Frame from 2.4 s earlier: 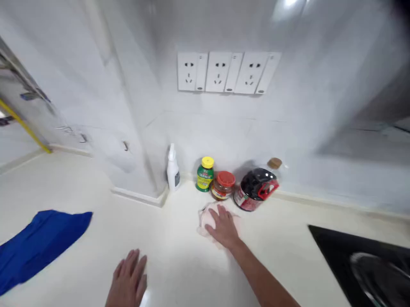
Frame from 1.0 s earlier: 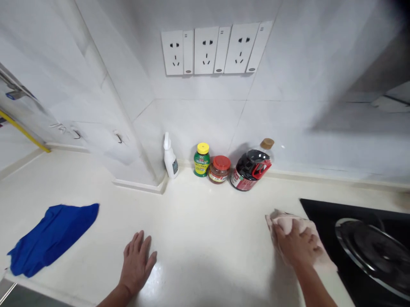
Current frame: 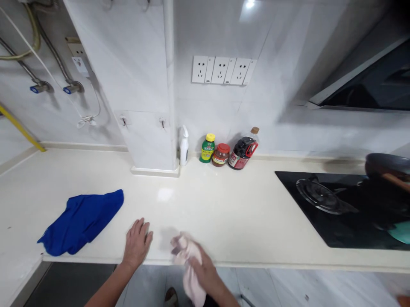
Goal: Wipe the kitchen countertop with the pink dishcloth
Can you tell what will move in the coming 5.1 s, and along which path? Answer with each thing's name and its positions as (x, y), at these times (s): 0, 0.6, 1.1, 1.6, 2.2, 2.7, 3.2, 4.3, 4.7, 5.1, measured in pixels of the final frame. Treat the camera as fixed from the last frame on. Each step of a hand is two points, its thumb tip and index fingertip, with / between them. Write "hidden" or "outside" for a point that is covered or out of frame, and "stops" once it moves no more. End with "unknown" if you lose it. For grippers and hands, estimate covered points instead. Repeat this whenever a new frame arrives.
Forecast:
pink dishcloth: (190, 263) (215, 234) (203, 223) (311, 239) (186, 244) (315, 255) (210, 253) (194, 174) (188, 189) (157, 192)
right hand: (189, 258)/(185, 242) (202, 236)/(210, 220) (200, 226)/(201, 211) (312, 240)/(313, 233) (178, 272)/(178, 248) (314, 269)/(316, 247) (208, 263)/(201, 251) (192, 178)/(190, 171) (190, 198)/(183, 190) (155, 202)/(151, 191)

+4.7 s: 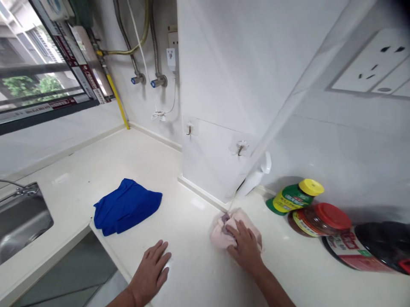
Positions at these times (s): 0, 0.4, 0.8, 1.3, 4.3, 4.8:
pink dishcloth: (234, 232) (194, 212) (176, 202) (232, 241) hidden hidden
right hand: (231, 247)/(226, 228) (188, 223)/(189, 207) (167, 211)/(169, 197) (219, 249)/(224, 232) outside/(282, 299) outside/(284, 301)

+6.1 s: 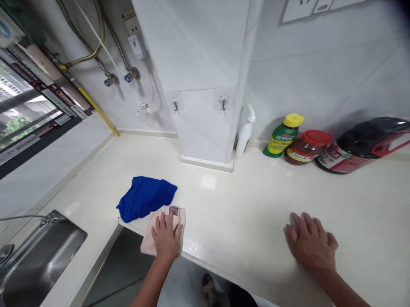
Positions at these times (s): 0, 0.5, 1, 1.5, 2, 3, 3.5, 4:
pink dishcloth: (164, 230) (236, 209) (208, 227) (242, 254) (166, 233) (187, 250) (194, 251) (254, 278)
left hand: (177, 226)/(172, 214) (251, 221)/(246, 205) (214, 233)/(211, 213) (258, 274)/(253, 240) (169, 232)/(166, 217) (181, 248)/(187, 240) (191, 253)/(198, 243) (253, 283)/(261, 265)
right hand: (292, 227)/(294, 216) (293, 226)/(295, 215) (294, 226)/(294, 215) (294, 227)/(295, 216) (292, 227)/(294, 216) (293, 227)/(295, 216) (293, 226)/(295, 215) (274, 278)/(269, 259)

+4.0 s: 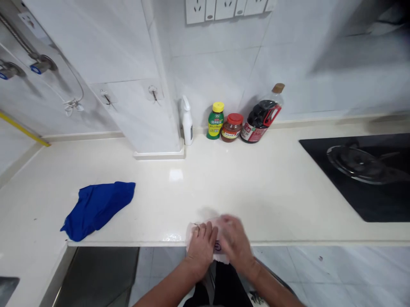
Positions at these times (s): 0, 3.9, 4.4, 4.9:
pink dishcloth: (210, 240) (285, 208) (294, 160) (240, 161)
right hand: (220, 232)/(216, 220) (272, 215)/(272, 197) (280, 158)/(289, 149) (228, 160)/(233, 149)

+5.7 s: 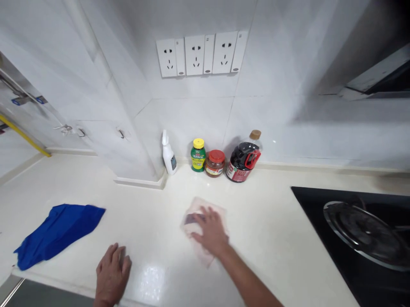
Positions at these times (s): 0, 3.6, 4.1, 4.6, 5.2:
pink dishcloth: (204, 229) outside outside outside outside
left hand: (125, 258)/(124, 250) (221, 253)/(222, 242) (220, 253)/(222, 242) stops
right hand: (193, 236)/(195, 217) outside outside outside (318, 304)/(318, 284)

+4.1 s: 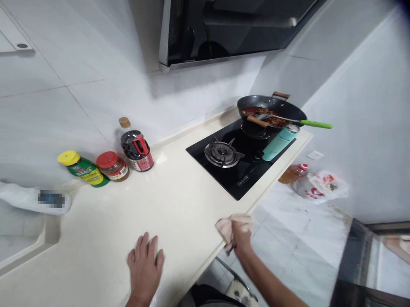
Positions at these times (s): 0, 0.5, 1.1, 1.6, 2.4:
pink dishcloth: (232, 229) (251, 218) (228, 214) (197, 176) (166, 196)
right hand: (232, 219)/(235, 221) (245, 219)/(250, 211) (220, 219)/(216, 207) (189, 180)/(189, 168) (158, 205)/(158, 191)

